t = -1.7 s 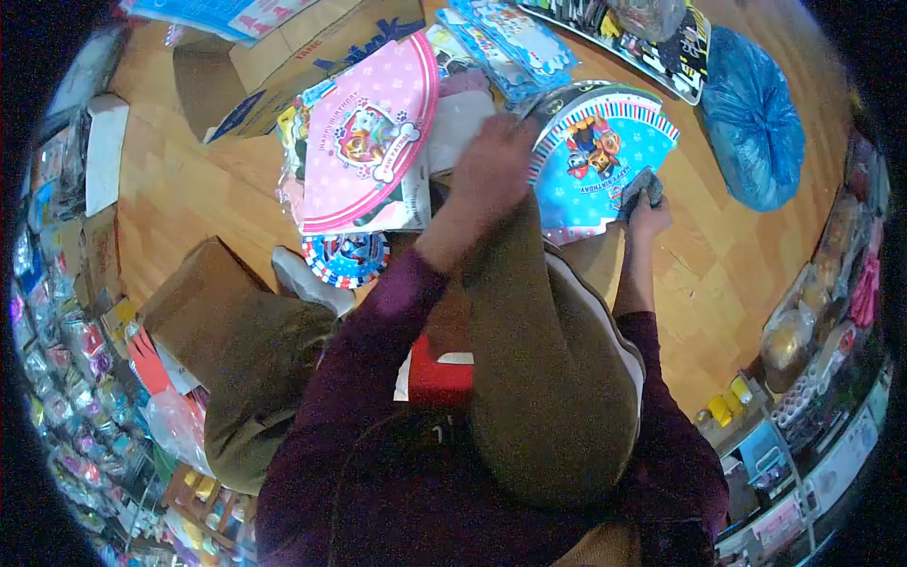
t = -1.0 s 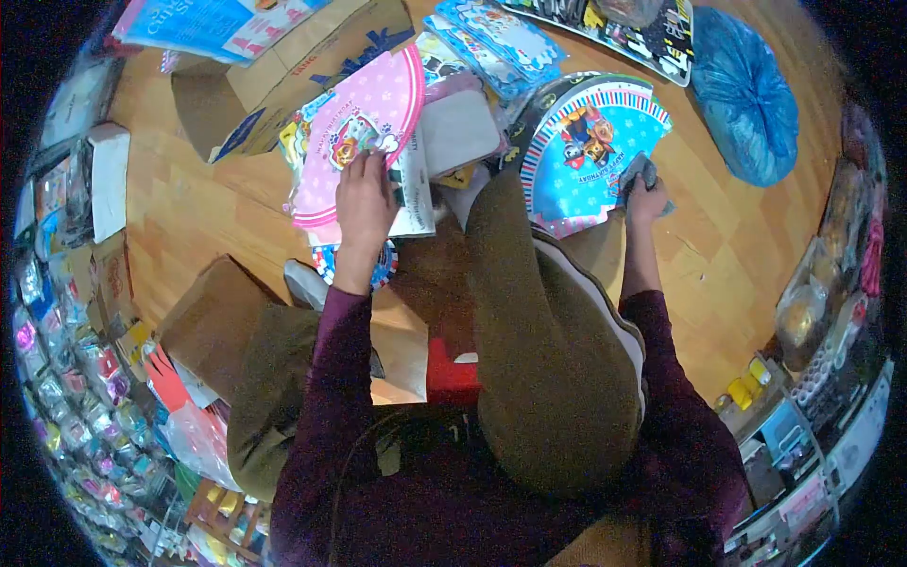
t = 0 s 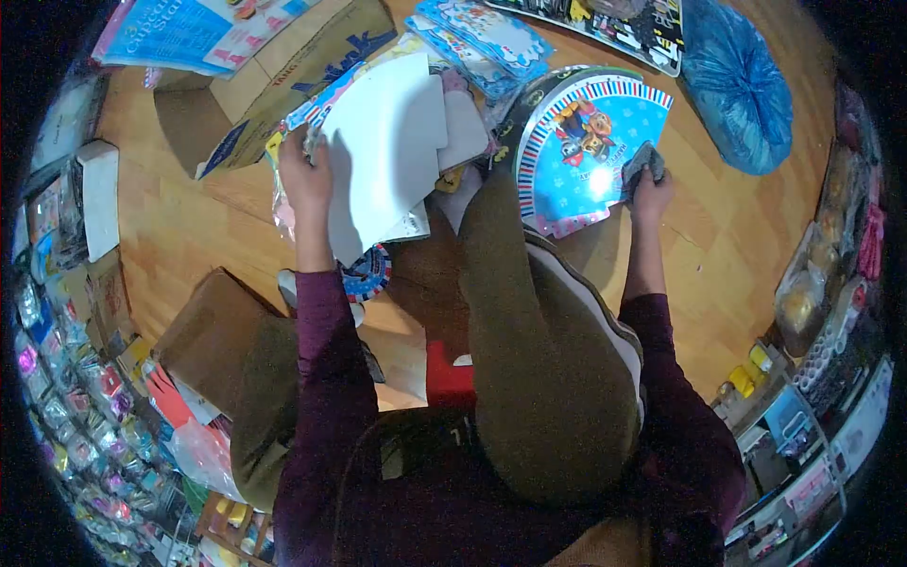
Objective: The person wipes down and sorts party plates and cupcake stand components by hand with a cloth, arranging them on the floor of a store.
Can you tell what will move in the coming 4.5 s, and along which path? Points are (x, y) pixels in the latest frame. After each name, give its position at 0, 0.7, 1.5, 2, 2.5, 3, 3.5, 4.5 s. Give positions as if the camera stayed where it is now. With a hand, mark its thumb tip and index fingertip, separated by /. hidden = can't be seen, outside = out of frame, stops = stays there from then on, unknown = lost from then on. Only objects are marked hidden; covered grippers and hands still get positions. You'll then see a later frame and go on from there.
gray cleaning cloth: (641, 167) (629, 159) (602, 139) (638, 133) (592, 141) (631, 118) (692, 166) (700, 197)
blue puppy-print flat party hat: (590, 146) (589, 147) (597, 138) (594, 145) (607, 148) (584, 150) (602, 118) (594, 149)
left hand: (325, 139)/(315, 127) (550, 166)/(535, 132) (526, 150)/(522, 139) (542, 157)/(534, 149) (565, 154)/(560, 142) (537, 152)/(535, 150) (552, 120)/(564, 105) (552, 156)/(558, 146)
right hand: (643, 167)/(650, 166) (613, 155)/(622, 138) (555, 153)/(563, 121) (641, 135)/(653, 127) (594, 162)/(614, 135) (632, 132)/(641, 109) (690, 173)/(701, 151) (701, 201)/(715, 185)

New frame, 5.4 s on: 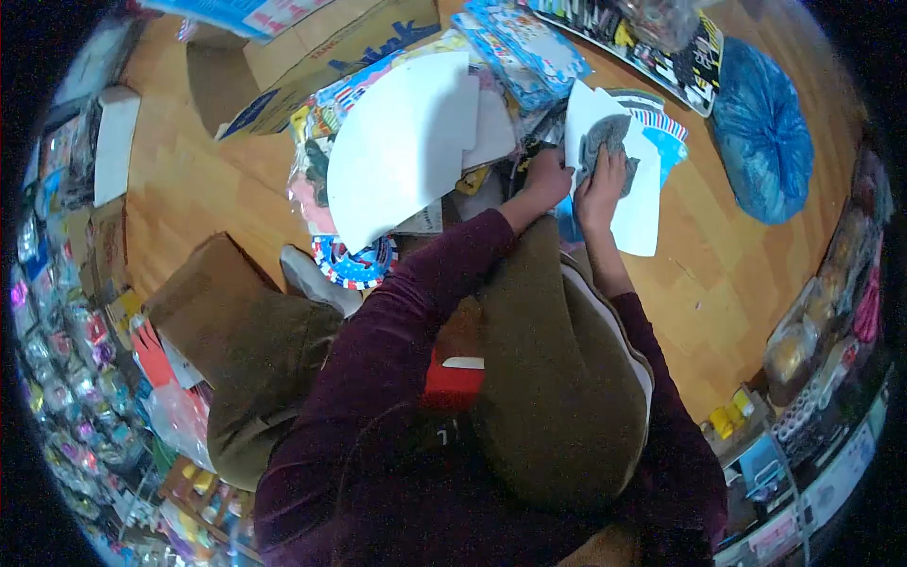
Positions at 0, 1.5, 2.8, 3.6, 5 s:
gray cleaning cloth: (607, 146) (686, 232) (643, 243) (612, 206) (634, 145)
blue puppy-print flat party hat: (614, 167) (666, 180) (627, 175) (606, 160) (400, 135)
blue puppy-print flat party hat: (662, 147) (665, 180) (627, 179) (606, 160) hidden
left hand: (574, 171)/(571, 164) (585, 200)/(580, 187) (560, 194)/(569, 200) (546, 170)/(552, 170) (531, 194)/(531, 174)
right hand: (595, 178)/(608, 150) (687, 220)/(690, 216) (675, 230)/(662, 216) (611, 238)/(604, 199) (604, 162)/(631, 133)

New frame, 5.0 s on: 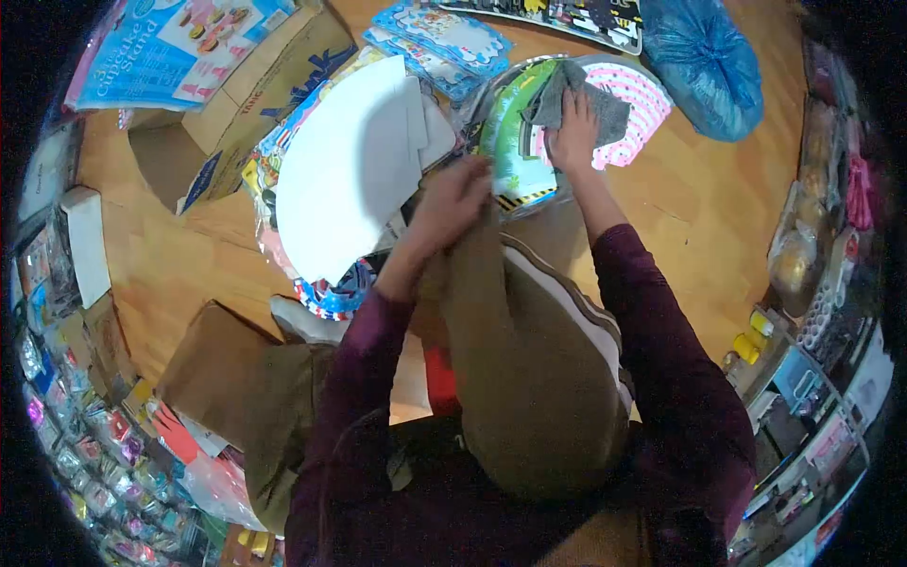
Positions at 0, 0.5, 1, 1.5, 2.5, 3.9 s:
gray cleaning cloth: (574, 103) (572, 124) (564, 130) (589, 111) (665, 129) (727, 165)
pink striped flat party hat: (624, 113) (601, 116) (605, 118) (565, 136) (557, 160) (594, 105)
left hand: (481, 182)/(477, 163) (524, 154)/(508, 140) (522, 148)/(511, 139) (504, 174)/(493, 171) (476, 191)/(487, 174) (498, 117)/(492, 107)
right hand: (549, 129)/(568, 93) (573, 142)/(576, 119) (568, 135)/(561, 123) (573, 130)/(579, 96) (672, 152)/(679, 127) (737, 163)/(740, 153)

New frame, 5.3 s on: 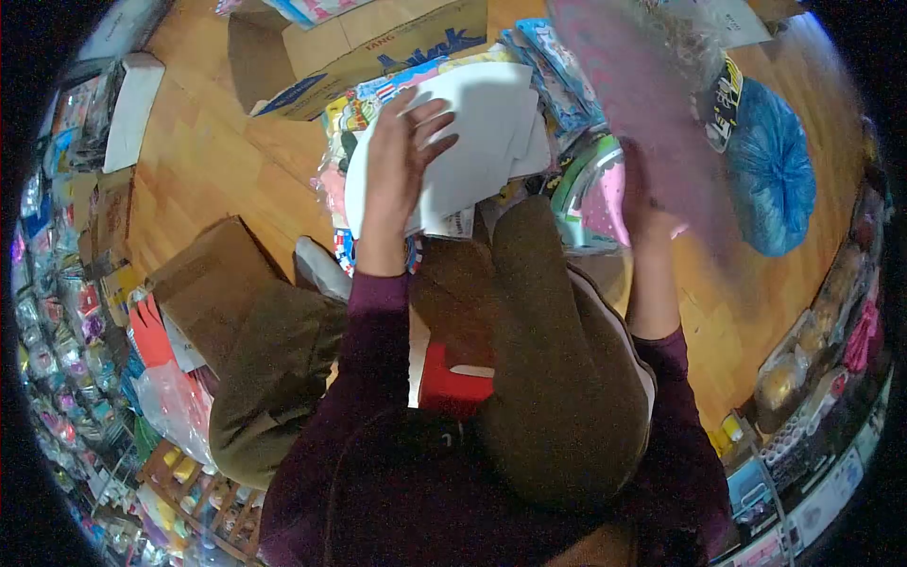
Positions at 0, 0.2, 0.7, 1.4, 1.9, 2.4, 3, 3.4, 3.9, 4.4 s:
gray cleaning cloth: hidden (490, 139) (621, 190) (669, 197) (666, 174) (606, 211) (697, 240) (671, 245) (644, 229) (606, 210)
pink striped flat party hat: (645, 120) (430, 143) (445, 143) stops
pink dotted "smile" flat party hat: (609, 198) (609, 198) (609, 198) (645, 202) (637, 202) (647, 192) (648, 204) (648, 221) (712, 231) (627, 197)
left hand: (399, 112)/(422, 96) (317, 151)/(359, 136) (373, 166)/(364, 150) (585, 207)/(577, 195) (570, 209)/(564, 200) (570, 205)/(565, 197) (590, 221)/(583, 220) (622, 265)/(617, 259) (631, 213)/(628, 191) (585, 189)/(595, 201)
right hand: (611, 148)/(637, 121) (487, 182)/(471, 153) (652, 207)/(656, 183) (645, 207)/(664, 188) (643, 187)/(656, 163) (586, 237)/(584, 210) (718, 235)/(709, 226) (685, 235)/(673, 227) (779, 283)/(784, 268) (580, 253)/(588, 216)

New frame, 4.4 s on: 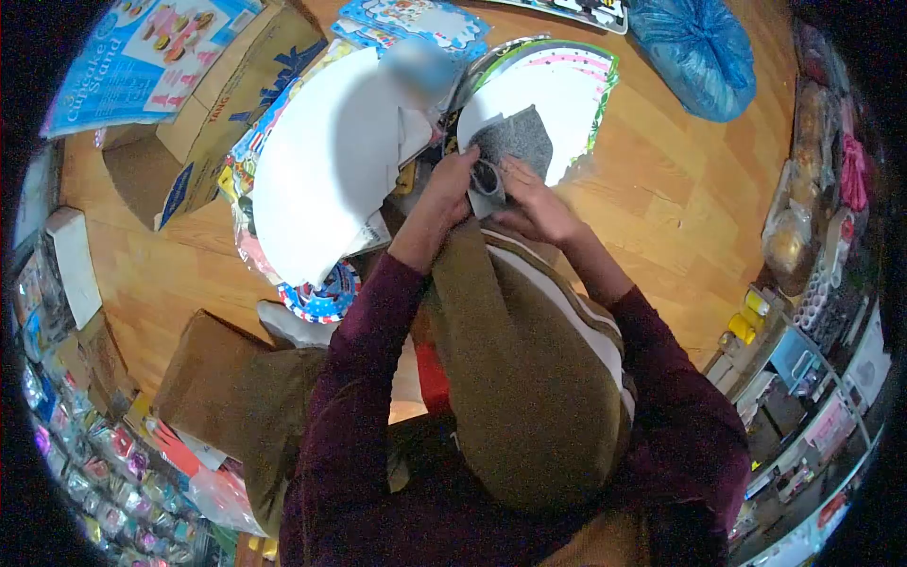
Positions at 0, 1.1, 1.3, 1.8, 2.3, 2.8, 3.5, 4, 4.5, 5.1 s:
gray cleaning cloth: (510, 150) (623, 123) (619, 112) (564, 105) (512, 131) (552, 71) (631, 111) (722, 164) (520, 152) (595, 59)
pink dotted "smile" flat party hat: (530, 125) (320, 168) (324, 160) stops
pink striped flat party hat: (570, 65) (570, 65) (570, 65) (537, 107) (535, 102) (530, 111) (566, 124) (632, 126) (540, 114) (526, 114)
left hand: (475, 140)/(495, 146) (269, 232)/(274, 228) (268, 234)/(256, 231) (484, 163)/(467, 156) (472, 168)/(467, 163) (482, 162)/(471, 163) (495, 176)/(492, 168) (495, 161)/(496, 136) (491, 145)/(498, 147) (480, 167)/(467, 162)
right hand: (503, 206)/(492, 166) (631, 120)/(632, 112) (625, 116)/(630, 104) (549, 132)/(553, 103) (504, 177)/(487, 146) (527, 108)/(523, 73) (644, 107)/(637, 99) (712, 145)/(716, 130) (521, 197)/(508, 155) (588, 76)/(588, 59)

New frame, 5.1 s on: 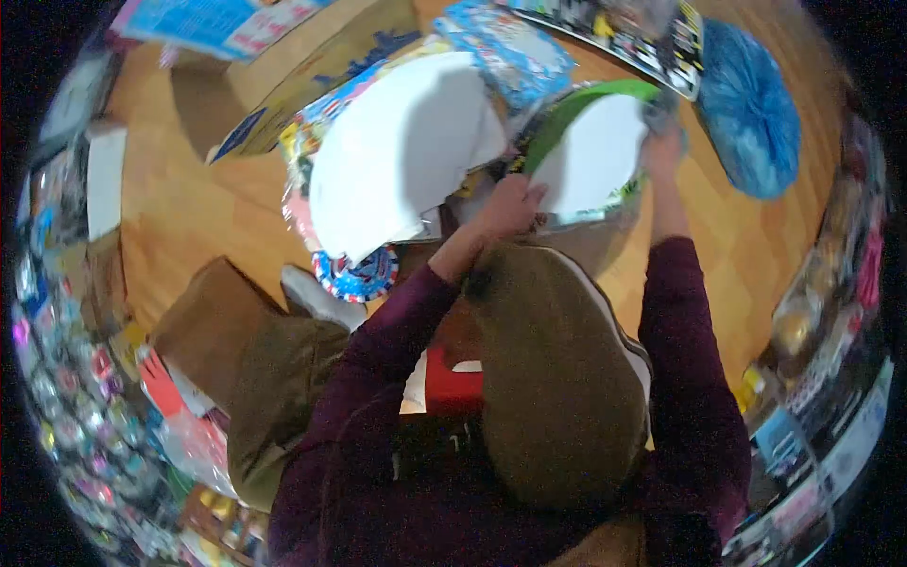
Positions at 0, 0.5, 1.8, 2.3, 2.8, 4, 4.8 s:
gray cleaning cloth: (662, 118) (669, 175) (616, 180) (634, 289) (629, 295) (604, 157) (639, 111)
pink striped flat party hat: (591, 153) (394, 148) (391, 157) stops
left hand: (547, 191)/(533, 183) (334, 217)/(327, 209) (492, 233)/(494, 224) (476, 350)/(485, 342) (488, 376)/(493, 365) (545, 192)/(540, 188) (536, 201)/(532, 198)
right hand: (652, 131)/(655, 116) (655, 185)/(669, 175) (589, 185)/(609, 160) (644, 288)/(648, 274) (647, 290)/(648, 281) (587, 183)/(600, 149) (610, 133)/(624, 101)

